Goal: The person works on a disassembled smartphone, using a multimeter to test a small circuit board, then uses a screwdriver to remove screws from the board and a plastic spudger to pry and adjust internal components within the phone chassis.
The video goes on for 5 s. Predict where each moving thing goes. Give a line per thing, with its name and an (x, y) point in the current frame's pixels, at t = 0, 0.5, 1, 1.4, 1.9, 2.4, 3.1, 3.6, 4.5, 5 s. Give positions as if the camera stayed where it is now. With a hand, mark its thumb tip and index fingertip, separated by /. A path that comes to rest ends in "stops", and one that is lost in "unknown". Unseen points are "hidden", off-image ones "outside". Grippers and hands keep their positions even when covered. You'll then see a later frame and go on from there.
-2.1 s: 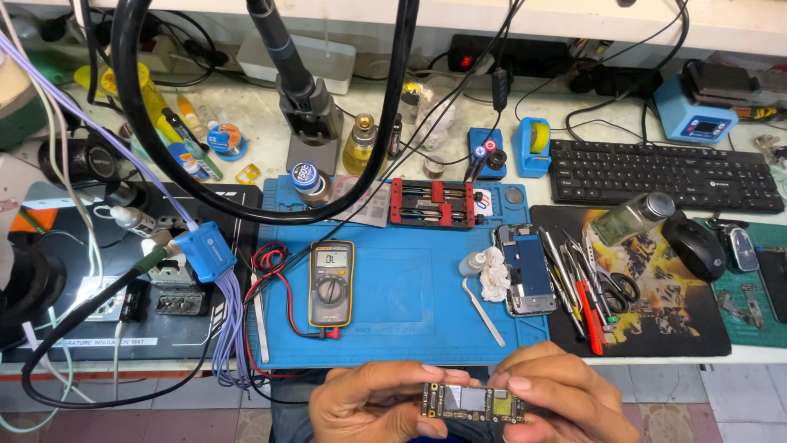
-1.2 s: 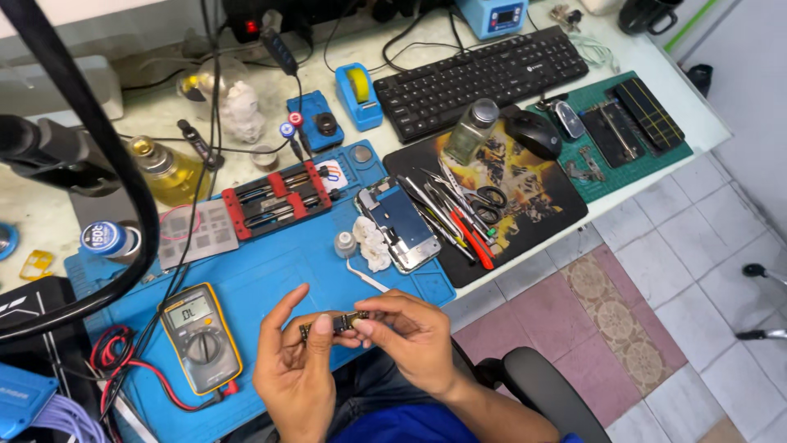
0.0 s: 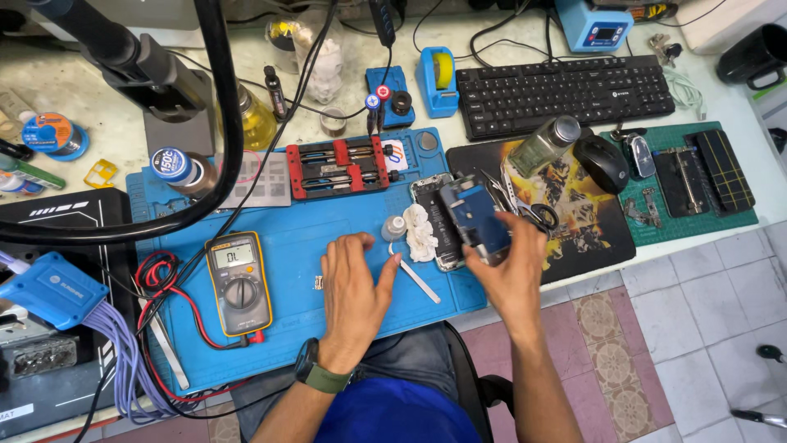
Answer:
small phone circuit board: (321, 283) (346, 282) (336, 286) (290, 292) (262, 317) (292, 310) (302, 303) (279, 317) hidden hidden
phone screen assembly with blue backing: (476, 219) (528, 207) (521, 218) stops
white phone chassis with battery: (435, 221) (435, 221) (430, 215) (446, 210) (325, 288) (279, 309) stops
crumpled white tissue: (419, 233) (419, 233) (419, 233) (419, 233) (419, 233) (432, 95) hidden hidden hidden hidden
yellow and gray multimeter: (240, 283) (240, 283) (240, 283) (240, 283) (240, 283) (240, 283) (240, 283) (240, 283) (213, 288) (210, 307)
curved metal tweezers: (416, 277) (416, 277) (416, 277) (416, 277) (416, 277) (416, 277) (416, 277) (414, 249) (430, 240) (430, 240)
left hand: (396, 258)/(372, 241) (341, 295)/(338, 256) (331, 297)/(320, 264) (289, 305)/(253, 274) (267, 326)/(222, 302) (293, 324)/(271, 297) (302, 313)/(288, 291) (282, 324)/(268, 304) (243, 345)/(226, 336) (245, 324)/(166, 318)
right hand: (468, 252)/(500, 214) (504, 238)/(534, 209) (432, 256)/(462, 204) (452, 271)/(488, 221) (378, 313)/(366, 283) (440, 115)/(443, 102) (399, 108)/(377, 94) (424, 268)/(419, 249) (198, 298)/(217, 221) (203, 347)/(210, 267)

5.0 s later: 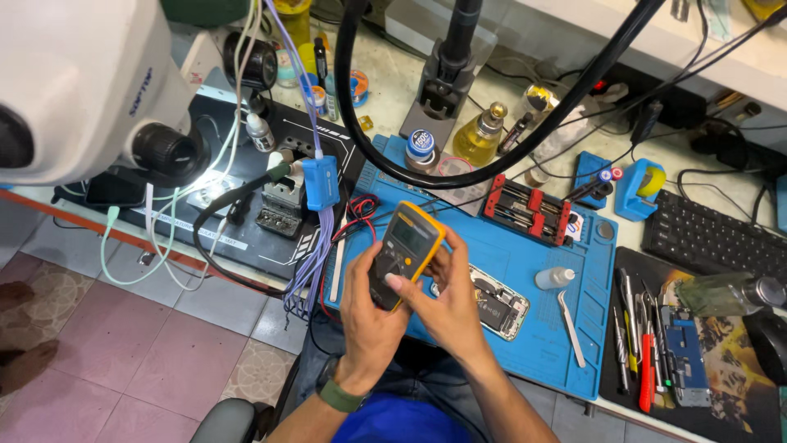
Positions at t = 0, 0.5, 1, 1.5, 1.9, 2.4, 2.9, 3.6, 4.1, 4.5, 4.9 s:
yellow and gray multimeter: (403, 256) (414, 194) (414, 256) (431, 21) outside outside outside outside outside outside (433, 15)
left hand: (417, 284)/(376, 244) (399, 264)/(370, 218) (366, 166)/(346, 126) (420, 151)/(392, 73) (400, 159)/(382, 101) outside outside outside outside outside unknown
right hand: (395, 281)/(433, 229) (429, 194)/(415, 169) (424, 262)/(416, 234) (435, 21)/(429, 11) outside outside outside outside outside (413, 83)/(453, 29) (502, 258)/(504, 228)

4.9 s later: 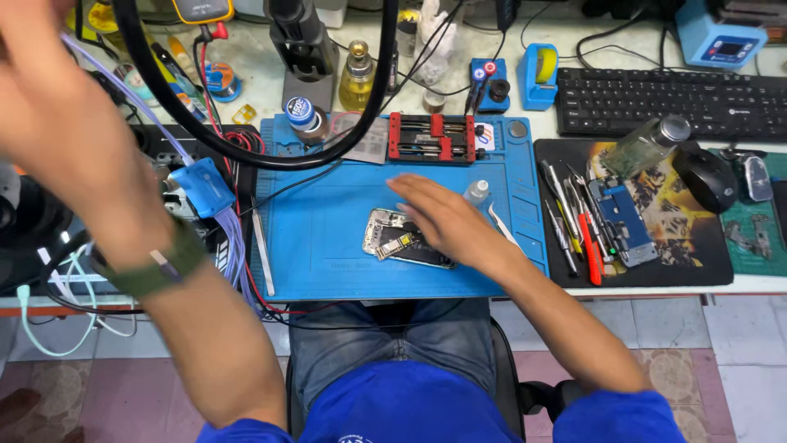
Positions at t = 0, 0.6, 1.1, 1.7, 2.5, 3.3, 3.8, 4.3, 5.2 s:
small phone circuit board: (396, 246) (396, 246) (396, 246) (396, 246) (409, 261) (392, 280) (388, 293) (389, 260) (403, 230)
white phone chassis with battery: (408, 239) (411, 248) (409, 261) (407, 267) (405, 269) (405, 269) (405, 269) (405, 269) (411, 270)
right hand: (405, 211)/(395, 183) (410, 211)/(407, 193) (456, 272)/(452, 256) (442, 290)/(441, 268) (438, 302)/(435, 301) (424, 329)/(426, 333) (416, 351)/(415, 319) (419, 314)/(419, 288) (441, 276)/(439, 266)

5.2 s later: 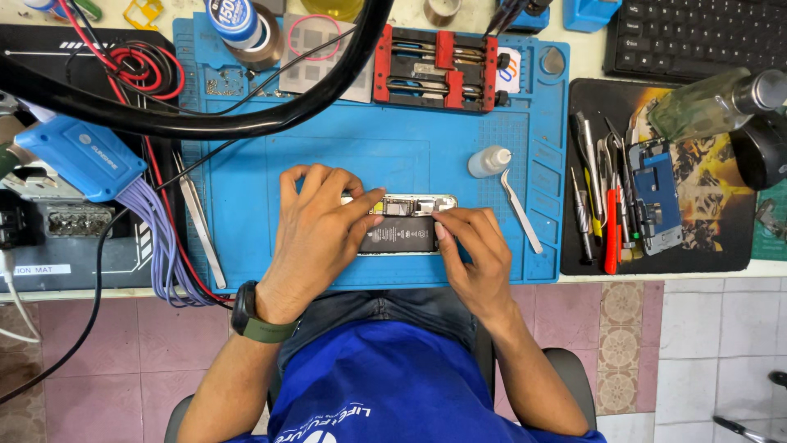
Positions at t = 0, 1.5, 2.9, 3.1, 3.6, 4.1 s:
small phone circuit board: (400, 208) (381, 218) (397, 271) (401, 268) (404, 243) (399, 229)
left hand: (380, 220)/(384, 193) (365, 235)/(359, 206) (392, 290)/(382, 243) (398, 289)/(387, 254) (387, 266)/(382, 235) (385, 246)/(381, 213)
right hand: (438, 226)/(437, 212) (439, 226)/(439, 213) (447, 268)/(434, 268) (453, 258)/(441, 258) (447, 231)/(440, 235) (440, 226)/(430, 227)

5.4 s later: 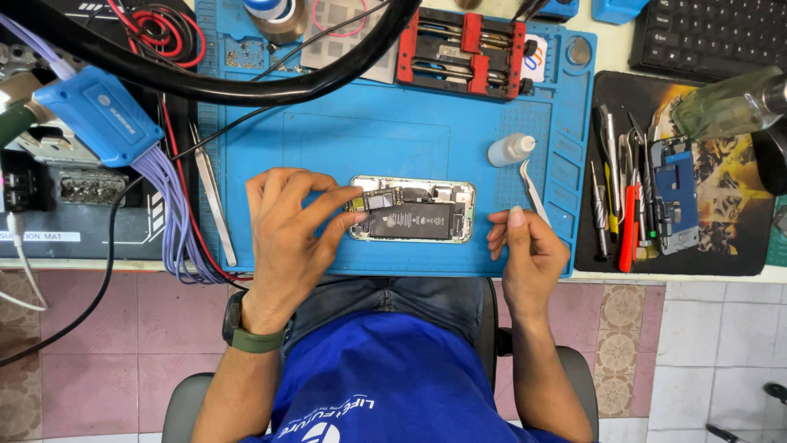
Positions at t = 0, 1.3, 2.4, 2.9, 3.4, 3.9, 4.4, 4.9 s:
small phone circuit board: (373, 201) (412, 229) (372, 197) (352, 170) (365, 159) (368, 179) (384, 194) (379, 197)
small dark cleaning brush: hidden hidden hidden outside outside (424, 34) (437, 232) (444, 247)
left hand: (365, 217)/(358, 188) (407, 237)/(409, 221) (360, 193)/(365, 188) (346, 173)/(353, 162) (365, 156)/(372, 143) (363, 177)/(361, 176) (383, 195)/(377, 185) (376, 199)/(371, 189)
right hand: (516, 210)/(493, 218) (438, 235)/(434, 234) outside outside outside (531, 110)/(533, 69) (464, 240)/(461, 215) (468, 250)/(469, 229)

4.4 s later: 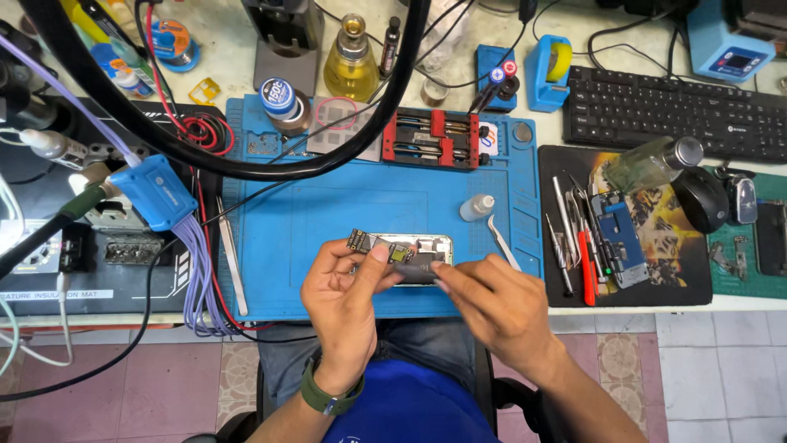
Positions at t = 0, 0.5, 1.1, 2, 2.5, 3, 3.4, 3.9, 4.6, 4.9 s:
small phone circuit board: (380, 249) (376, 251) (388, 263) (389, 275) (381, 273) (373, 277) (376, 279) (381, 279) (386, 276) (391, 268)
small dark cleaning brush: (424, 273) (430, 283) (445, 266) (455, 282) (434, 274) (429, 279) (434, 282) (435, 295) (428, 288) (423, 276)
left hand: (379, 249)/(374, 243) (374, 252)/(370, 246) (387, 263)/(387, 254) (390, 272)/(390, 265) (378, 275)/(375, 270) (375, 279)/(370, 270) (376, 281)/(371, 276) (378, 283)/(374, 275) (381, 278)/(378, 256) (387, 282)/(389, 246)
right hand: (447, 279)/(440, 257) (450, 284)/(447, 265) (463, 265)/(466, 250) (450, 280)/(466, 256) (444, 285)/(454, 268) (435, 298)/(445, 274) (439, 304)/(450, 274) (441, 304)/(452, 273) (442, 289)/(455, 266) (434, 288)/(445, 265)

